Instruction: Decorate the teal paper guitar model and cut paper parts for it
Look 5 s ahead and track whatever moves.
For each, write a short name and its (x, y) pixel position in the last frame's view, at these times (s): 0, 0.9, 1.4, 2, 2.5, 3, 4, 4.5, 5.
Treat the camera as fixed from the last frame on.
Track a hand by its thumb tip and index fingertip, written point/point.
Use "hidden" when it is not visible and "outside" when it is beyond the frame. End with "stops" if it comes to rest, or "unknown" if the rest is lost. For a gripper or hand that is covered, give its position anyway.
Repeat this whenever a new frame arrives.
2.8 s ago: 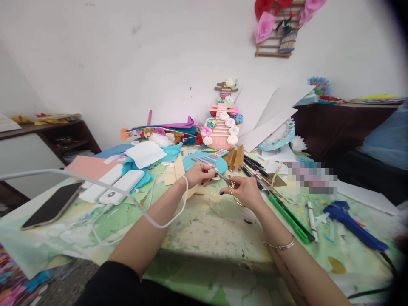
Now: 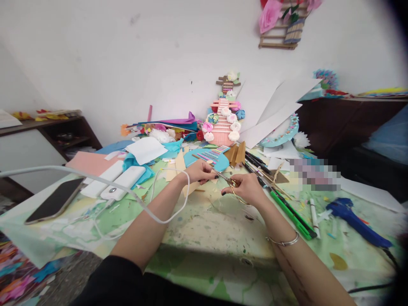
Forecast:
teal paper guitar model: (207, 158) (207, 158) (207, 158) (207, 158) (207, 158) (209, 159) (223, 156) (209, 205) (220, 172)
gold-handled scissors: (229, 183) (228, 183) (230, 183) (252, 171) (260, 181) stops
beige leaf-shaped paper piece: (214, 173) (214, 174) (214, 174) (217, 169) (225, 177) (234, 172) (244, 169) (247, 147) (251, 113)
left hand: (219, 177)/(210, 181) (218, 179)/(210, 182) (217, 178)/(210, 182) (218, 167)/(215, 175) (226, 176)/(221, 187) (197, 161)/(193, 164) (197, 146)/(201, 147) (201, 156)/(208, 151) (226, 131)/(231, 122)
right hand: (219, 189)/(233, 190) (220, 191)/(233, 190) (221, 186)/(236, 190) (248, 181)/(248, 180) (229, 178)/(226, 177) (232, 175)/(233, 175) (244, 168)/(246, 168) (242, 191)/(240, 188) (256, 113)/(258, 108)

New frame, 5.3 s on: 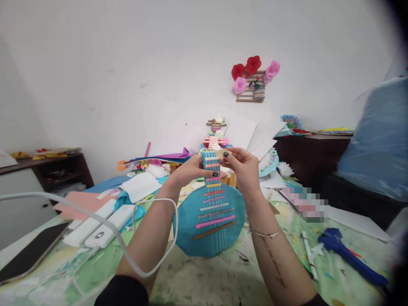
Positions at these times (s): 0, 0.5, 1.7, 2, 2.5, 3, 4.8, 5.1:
teal paper guitar model: (210, 212) (212, 212) (218, 213) (218, 214) (217, 213) (217, 214) (180, 252) (180, 252)
beige leaf-shaped paper piece: (222, 154) (228, 152) (227, 155) (227, 155) (225, 155) (223, 155) (219, 207) (219, 203)
blue hot glue gun: (347, 253) (347, 253) (347, 253) (347, 253) (347, 253) (347, 253) (347, 253) (338, 248)
left hand: (219, 175)/(221, 163) (217, 176)/(215, 159) (224, 162)/(221, 156) (224, 159)/(222, 158) (220, 158)/(218, 159) (219, 158)/(216, 159) (214, 197)/(209, 198) (221, 210)/(218, 200)
right hand: (226, 153)/(226, 150) (232, 153)/(232, 148) (234, 154)/(227, 149) (233, 155)/(227, 150) (238, 150)/(233, 144) (234, 152)/(231, 146) (360, 265)/(373, 257) (346, 261)/(352, 246)

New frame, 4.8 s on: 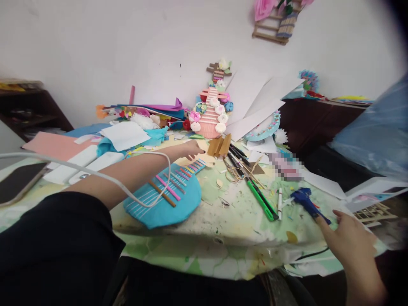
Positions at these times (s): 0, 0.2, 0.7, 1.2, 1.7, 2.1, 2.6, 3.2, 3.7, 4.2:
beige leaf-shaped paper piece: (210, 163) (210, 160) (213, 158) (216, 155) (214, 161) stops
blue hot glue gun: (309, 203) (307, 201) (310, 199) (288, 193) (252, 184) (251, 186) (252, 186) (252, 186) (249, 186) (247, 187)
left hand: (205, 153)/(201, 154) (211, 165)/(209, 157) (206, 159)/(205, 160) (217, 154)/(214, 157) (217, 163)/(215, 163) (218, 163)/(215, 163) (219, 164)/(216, 165) (218, 165)/(216, 165) stops
right hand: (318, 213)/(329, 209) (308, 210)/(316, 201) (304, 206)/(308, 208) unknown

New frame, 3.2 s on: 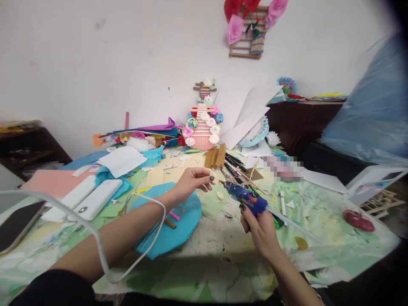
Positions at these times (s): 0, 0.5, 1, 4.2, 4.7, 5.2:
blue hot glue gun: (247, 199) (245, 199) (243, 200) (315, 213) stops

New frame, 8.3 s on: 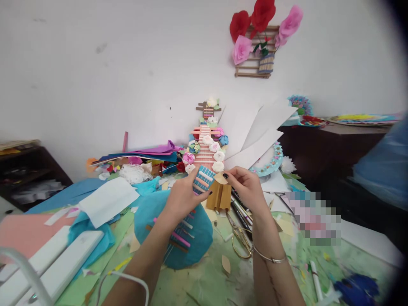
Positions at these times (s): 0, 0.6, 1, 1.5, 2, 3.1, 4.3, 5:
teal paper guitar model: (178, 221) (178, 222) (178, 222) (178, 222) (177, 222) (182, 212) (171, 192) (168, 192)
beige leaf-shaped paper piece: (221, 178) (220, 180) (221, 180) (220, 179) (220, 180) (217, 174) (234, 227) (231, 213)
left hand: (209, 190)/(202, 166) (210, 192)/(203, 167) (211, 192)/(203, 166) (211, 192)/(203, 167) (212, 193)/(205, 168) (204, 184)/(198, 176) (194, 218)/(197, 222) (196, 208)/(200, 211)
right hand: (226, 173)/(224, 178) (226, 175)/(223, 178) (225, 176)/(224, 180) (224, 176)/(223, 180) (222, 176)/(228, 183) (214, 182)/(215, 168) (221, 218)/(216, 220) (222, 224)/(217, 211)

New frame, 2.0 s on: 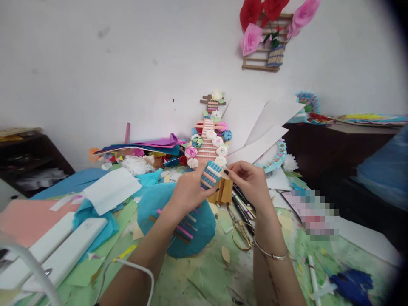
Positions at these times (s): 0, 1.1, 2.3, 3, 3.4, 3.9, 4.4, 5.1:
teal paper guitar model: (181, 213) (188, 203) (178, 183) (176, 182) (177, 183) (189, 199) (189, 210) (189, 210)
beige leaf-shaped paper piece: (225, 173) (223, 168) (244, 218) (241, 204) (237, 199) (192, 144) (181, 150) (180, 151)
left hand: (216, 187)/(209, 162) (210, 177)/(203, 169) (202, 208)/(204, 213) (203, 199)/(208, 202) (204, 196)/(207, 196) (187, 161)/(178, 159) (178, 152)/(176, 156) (175, 152)/(172, 157)
right hand: (227, 170)/(233, 178) (220, 175)/(222, 162) (231, 208)/(226, 210) (232, 215)/(227, 201) (226, 204)/(222, 191) (203, 186)/(200, 175) (198, 190)/(194, 187) (198, 189)/(194, 187)

